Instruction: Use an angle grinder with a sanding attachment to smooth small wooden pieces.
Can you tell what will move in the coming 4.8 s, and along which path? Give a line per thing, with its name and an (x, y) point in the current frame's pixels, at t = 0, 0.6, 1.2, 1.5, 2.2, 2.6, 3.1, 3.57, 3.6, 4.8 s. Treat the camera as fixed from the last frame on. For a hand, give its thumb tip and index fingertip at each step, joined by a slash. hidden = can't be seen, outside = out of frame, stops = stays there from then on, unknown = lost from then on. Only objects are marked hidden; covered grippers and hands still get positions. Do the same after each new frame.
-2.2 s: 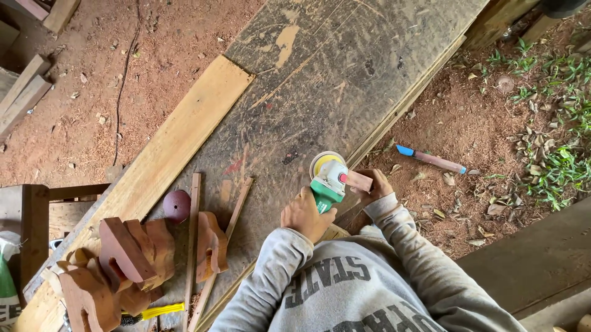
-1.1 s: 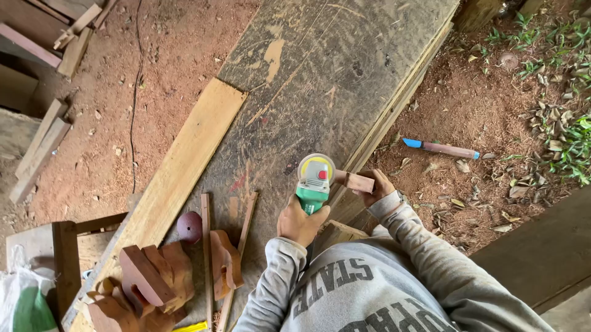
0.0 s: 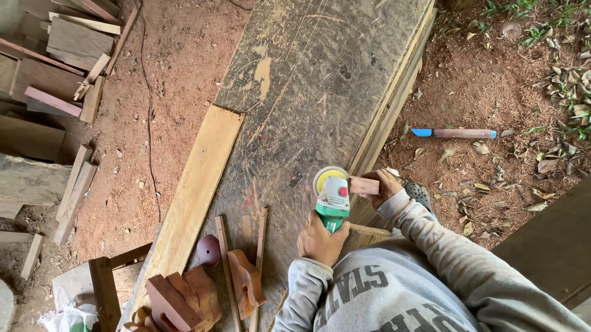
green angle grinder with yellow sanding disc: (332, 203) (308, 203) (327, 203) (333, 204) (330, 202) (318, 202) stops
left hand: (346, 225)/(324, 221) (330, 214)/(316, 215) (343, 224)/(319, 221) (346, 227)/(323, 222) (345, 223)/(322, 219) (341, 217)/(321, 214) (337, 218)/(323, 220) (333, 217)/(323, 220) (332, 216)/(323, 220) (339, 217)/(320, 214)
right hand: (361, 193)/(363, 176) (360, 190)/(362, 175) (363, 192)/(364, 175) (362, 191)/(364, 175) (362, 192)/(364, 176) (363, 192)/(365, 178) (363, 192)/(364, 179) (363, 193)/(362, 182) (362, 193)/(362, 182) (371, 182)/(369, 177)

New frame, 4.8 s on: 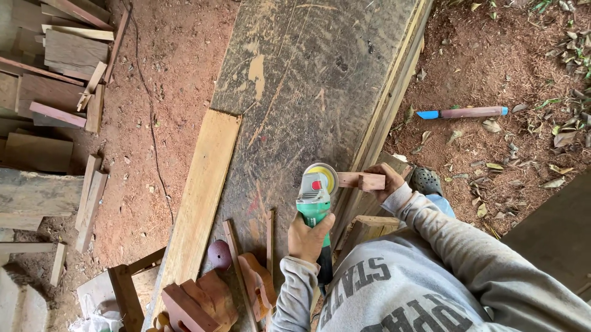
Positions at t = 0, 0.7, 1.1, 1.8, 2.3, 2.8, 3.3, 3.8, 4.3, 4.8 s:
green angle grinder with yellow sanding disc: (313, 200) (296, 213) (316, 213) (302, 206) (311, 203) (305, 205) (296, 193) (276, 233) (303, 219) (317, 217)
notched reddish wooden piece: (363, 181) (357, 176) (355, 181) (348, 186) (348, 189) (346, 185) (354, 178) (355, 178) (327, 181) (337, 175)
left hand: (338, 215)/(320, 213) (317, 227)/(306, 225) (336, 233)/(319, 229) (326, 218)/(309, 221) (333, 218)/(316, 221) (326, 216)/(310, 220) (318, 204)/(305, 209) (295, 236)/(290, 245) (322, 235)/(308, 237) (332, 236)/(315, 237)
right hand: (371, 175)/(368, 171) (369, 199)/(375, 177) (368, 203)/(376, 182) (357, 219)/(358, 186) (347, 216)/(351, 187) (346, 216)/(353, 188) (356, 209)/(368, 188) (371, 175)/(361, 162) (314, 167)/(310, 173) (332, 176)/(320, 166)

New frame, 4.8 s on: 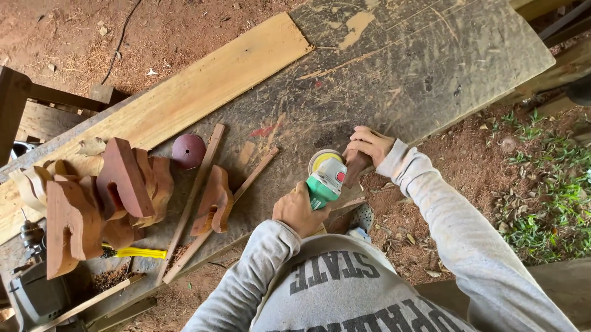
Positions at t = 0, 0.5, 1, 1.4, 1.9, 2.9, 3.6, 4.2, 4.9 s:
green angle grinder with yellow sanding disc: (324, 184) (313, 187) (268, 201) (281, 199) (316, 188) (318, 197) (316, 194) (341, 186) (291, 197)
notched reddish wooden piece: (356, 164) (353, 163) (362, 170) (356, 170) (351, 172) (352, 168) (371, 171) (380, 176) (374, 182)
left hand: (328, 208)/(306, 198) (321, 210)/(298, 201) (283, 220)/(267, 222) (297, 225)/(281, 215) (319, 215)/(298, 203) (321, 223)/(298, 207) (326, 221)/(303, 207) (344, 211)/(322, 198) (310, 221)/(285, 215)
right hand: (352, 161)/(349, 145) (362, 143)/(349, 144) (365, 171)/(365, 155) (369, 171)/(361, 155) (352, 167)/(348, 149) (354, 162)/(350, 148) (386, 186)/(391, 167) (388, 183)/(386, 168) (369, 168)/(357, 167)

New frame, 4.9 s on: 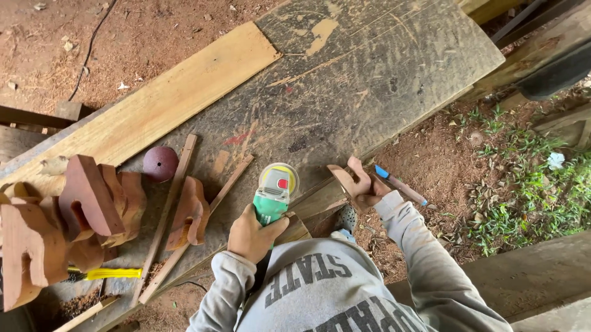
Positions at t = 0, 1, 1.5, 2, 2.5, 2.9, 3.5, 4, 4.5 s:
green angle grinder with yellow sanding disc: (272, 198) (260, 207) (243, 214) (241, 212) (284, 190) (318, 184) (326, 189) (315, 179) (325, 186)
notched reddish wooden piece: (354, 179) (334, 182) (311, 163) (307, 169) (333, 181) (341, 192) stops
left hand: (291, 220)/(266, 217) (274, 229)/(262, 225) (258, 235)/(251, 230) (255, 233)/(249, 227) (292, 215)/(287, 211) (330, 212)/(311, 200) (332, 216)/(309, 201) (328, 207)/(303, 193) (335, 213)/(311, 200)
right hand: (347, 165)/(336, 165) (336, 214)/(349, 181) (298, 182)/(312, 197) (331, 167)/(316, 148) (342, 201)/(351, 181) (337, 200)/(344, 183) stops

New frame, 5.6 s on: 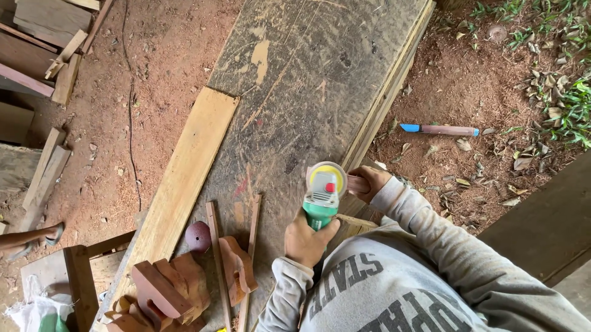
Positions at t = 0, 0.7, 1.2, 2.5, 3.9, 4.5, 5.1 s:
green angle grinder with yellow sanding disc: (321, 198) (308, 199) (327, 200) (322, 202) (308, 195) (301, 192) (313, 193)
left hand: (340, 220)/(316, 216) (329, 216)/(308, 213) (344, 223)/(319, 216) (335, 226)/(315, 219) (332, 212)/(314, 207) (322, 211)/(300, 209) (334, 214)/(317, 210)

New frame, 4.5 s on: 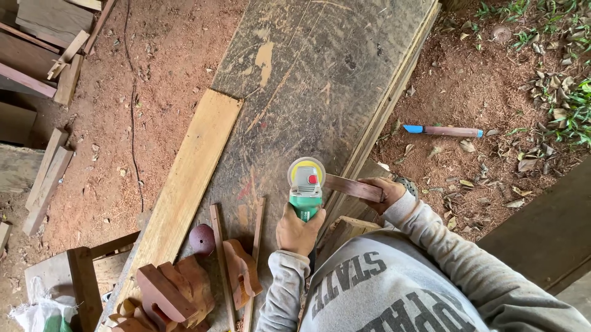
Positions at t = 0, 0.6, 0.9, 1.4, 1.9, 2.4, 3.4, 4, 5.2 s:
green angle grinder with yellow sanding disc: (306, 193) (317, 194) (313, 193) (317, 195) (315, 191) (325, 201) (305, 194) (309, 198) (312, 199)
left hand: (326, 212)/(304, 210) (339, 215)/(321, 210) (334, 212)/(311, 208) (339, 216)/(321, 208) (334, 211)/(311, 205) (340, 224)/(317, 218) (325, 214)/(303, 211) (329, 217)/(307, 213) (332, 217)/(310, 212)

